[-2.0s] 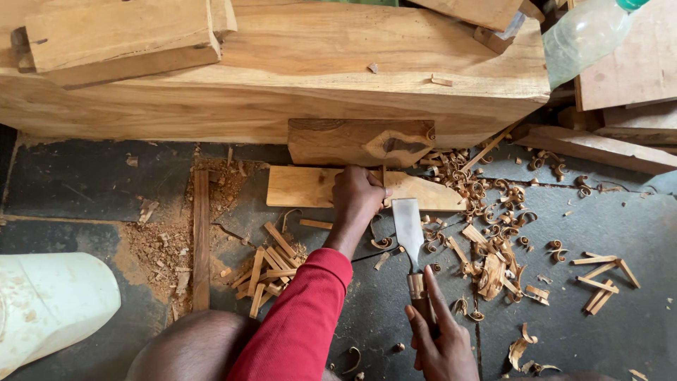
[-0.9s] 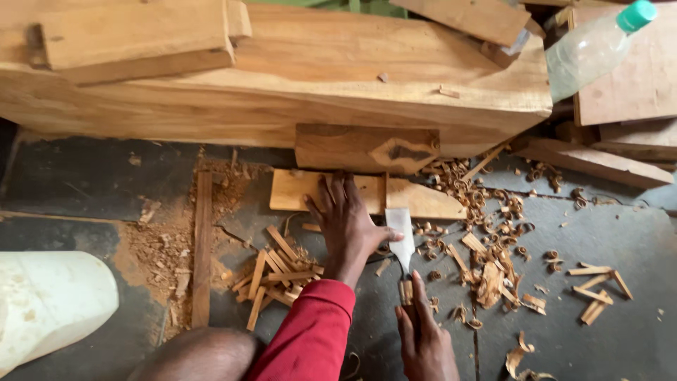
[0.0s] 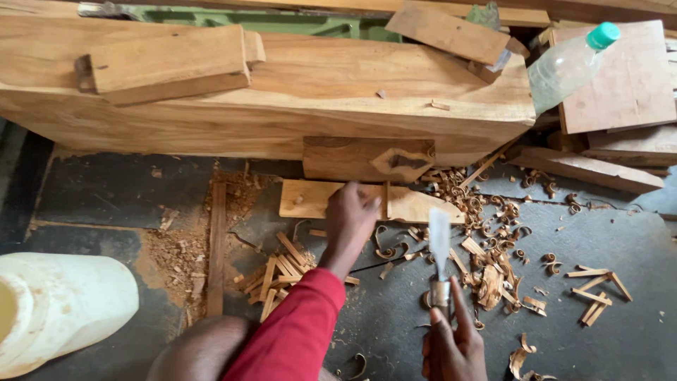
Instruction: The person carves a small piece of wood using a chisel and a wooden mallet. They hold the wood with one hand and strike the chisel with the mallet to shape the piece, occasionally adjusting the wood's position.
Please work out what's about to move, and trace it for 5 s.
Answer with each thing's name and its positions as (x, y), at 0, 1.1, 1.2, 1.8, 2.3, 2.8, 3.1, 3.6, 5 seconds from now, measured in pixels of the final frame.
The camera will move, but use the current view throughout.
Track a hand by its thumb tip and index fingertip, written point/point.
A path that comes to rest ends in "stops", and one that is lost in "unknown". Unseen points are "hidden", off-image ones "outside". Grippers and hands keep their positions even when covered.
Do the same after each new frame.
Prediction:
wide chisel with wooden handle: (441, 277) (418, 274) (417, 273) (408, 277) (410, 278) (404, 279) (404, 277) (404, 276) (398, 266)
left hand: (377, 198)/(364, 194) (390, 200)/(375, 194) (389, 199)/(378, 193) (388, 196)/(384, 199) (391, 197)/(379, 198) (391, 197)/(377, 197) (391, 197)/(378, 197) (391, 197)/(378, 197) (397, 232)/(342, 178)
right hand: (437, 310)/(456, 282) (412, 309)/(431, 275) (411, 310)/(429, 276) (404, 314)/(423, 276) (409, 316)/(423, 276) (403, 315)/(419, 280) (401, 312)/(419, 275) (400, 312)/(418, 275) (394, 292)/(411, 257)

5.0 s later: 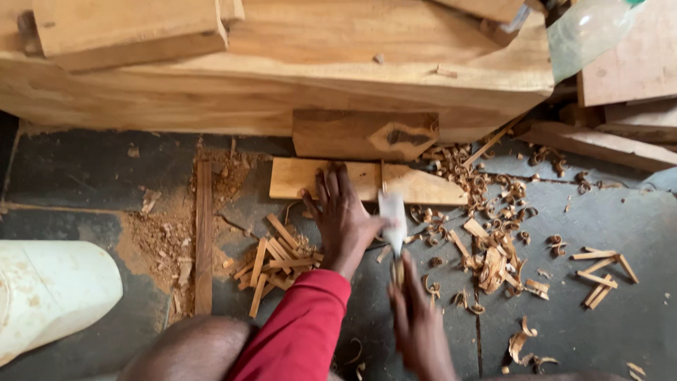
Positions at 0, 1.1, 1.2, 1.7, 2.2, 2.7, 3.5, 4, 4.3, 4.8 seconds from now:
wide chisel with wooden handle: (397, 257) (434, 247) (429, 256) (404, 262) (403, 262) (387, 218) (447, 259) (429, 259) (408, 258) (398, 264)
left hand: (396, 220)/(337, 160) (375, 175)/(364, 181) (388, 175)/(371, 178) (388, 176)/(366, 172) (400, 221)/(355, 160) (386, 172)/(358, 171) (372, 179)/(379, 166) (383, 181)/(378, 183) (382, 179)/(373, 181) (386, 181)/(372, 178)
right hand: (392, 285)/(411, 247) (427, 283)/(447, 245) (419, 293)/(442, 253) (399, 297)/(416, 258) (398, 293)/(415, 251) (379, 244)/(396, 209) (439, 289)/(459, 262) (419, 292)/(440, 258) (399, 292)/(421, 255) (394, 301)/(410, 261)

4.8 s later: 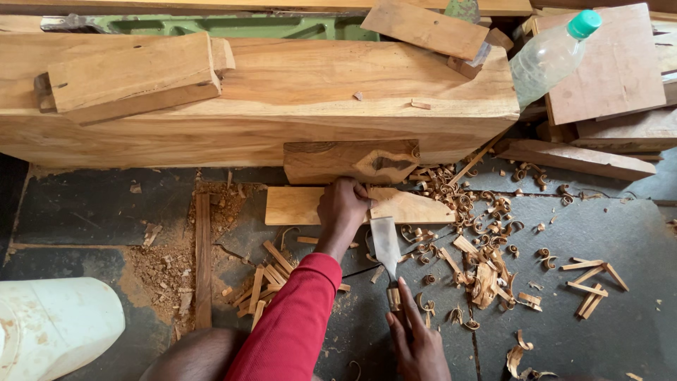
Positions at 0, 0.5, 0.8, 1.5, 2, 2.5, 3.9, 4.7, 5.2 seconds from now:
wide chisel with wooden handle: (392, 282) (394, 272) (392, 269) (379, 237) (426, 271) (413, 259) (411, 267) stops
small wooden peg: (368, 202) (368, 196) (368, 196) (369, 193) (370, 191) hidden hidden (409, 332) (409, 316)
bunch of short wooden sticks: (267, 280) (267, 280) (267, 280) (267, 280) (267, 280) (267, 280) (282, 308) (325, 360) outside
left hand: (377, 202)/(364, 200) (387, 237)/(332, 182) (382, 227)/(333, 176) (353, 213)/(325, 198) (372, 198)/(364, 193) (332, 277)/(329, 280) (272, 237)/(270, 219) (316, 327)/(314, 310) (272, 250)/(265, 238)
right hand: (391, 318)/(404, 277) (391, 309)/(405, 269) (386, 299)/(400, 263) (371, 273)/(391, 238) (416, 307)/(440, 273) (410, 304)/(430, 261) (349, 307)/(346, 307) (420, 335)/(401, 332) (401, 319)/(395, 327)

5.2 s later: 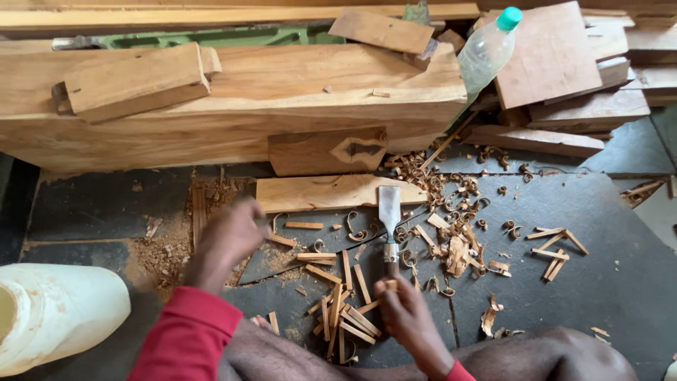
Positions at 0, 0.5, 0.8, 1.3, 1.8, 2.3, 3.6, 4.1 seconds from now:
wide chisel with wooden handle: (391, 249) (391, 249) (391, 249) (391, 249) (391, 249) (391, 249) (420, 242) (427, 250)
small wooden peg: (389, 286) (283, 240) (540, 234) (556, 258) stops
small wooden peg: hidden hidden hidden hidden (325, 249) (345, 228) (346, 198) (341, 187)
left hand: (266, 232)/(259, 223) (266, 169)/(258, 162) (290, 238)/(273, 194) (301, 244)/(303, 247) (325, 237)/(331, 232) (340, 230)/(346, 208) (350, 207)/(347, 197) (344, 195)/(341, 184)
right hand: (382, 289)/(378, 297) (286, 274)/(279, 256) (536, 246)/(529, 237) (510, 266)/(512, 249) (320, 331)/(326, 296) (360, 293)/(359, 268) (417, 280)/(420, 251) (444, 288)/(433, 262)

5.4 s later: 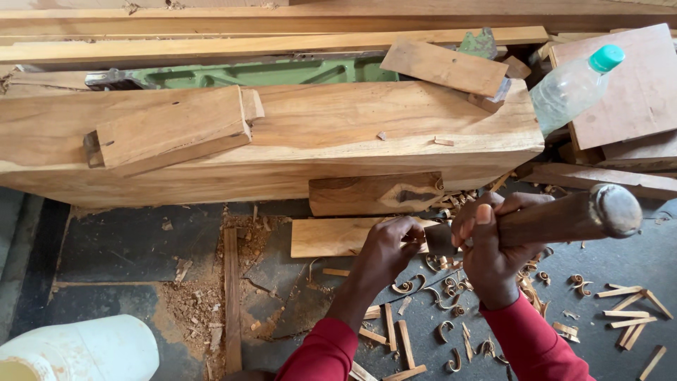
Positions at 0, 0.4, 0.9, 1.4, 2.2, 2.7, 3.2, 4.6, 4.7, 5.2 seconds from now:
wide chisel with wooden handle: (489, 231) (507, 223) (513, 229) (479, 223) (473, 229) (467, 218) (467, 221) (513, 262) (513, 257) (487, 229)
left hand: (425, 240)/(420, 235) (414, 243)/(420, 236) (422, 244)/(419, 234) (426, 246)/(427, 238) (426, 235)/(423, 229) (421, 238)/(422, 228) (420, 239)/(423, 231) (409, 244)/(413, 242) (416, 248)/(421, 240) (425, 245)/(428, 237)
right hand: (483, 208)/(501, 208) (506, 191)/(533, 186) (527, 196)/(568, 185) (474, 193)/(501, 190) (463, 211)/(488, 202) (454, 200)/(471, 190) (451, 207)/(469, 196) (507, 245)/(525, 243) (510, 238)/(528, 235) (470, 211)/(491, 203)

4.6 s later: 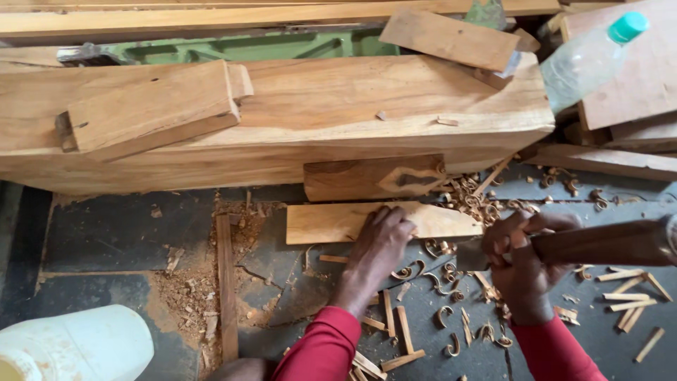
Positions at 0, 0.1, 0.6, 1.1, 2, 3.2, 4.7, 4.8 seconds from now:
wide chisel with wooden handle: (518, 251) (519, 246) (493, 216) (483, 215) (478, 200) (472, 197) (473, 192) (443, 207)
left hand: (407, 230)/(412, 228) (415, 234)/(421, 227) (425, 232)/(429, 224) (420, 233)/(428, 218) (415, 230)/(421, 219) (412, 224)/(418, 220) (416, 205)/(417, 201) (415, 220)/(423, 209)
right hand: (513, 233)/(532, 231) (517, 226)/(537, 223) (475, 197)/(498, 189) (470, 197)/(491, 187) (463, 179)/(478, 173) (460, 181)/(465, 184) (466, 187)/(465, 195) (439, 192)/(441, 200)

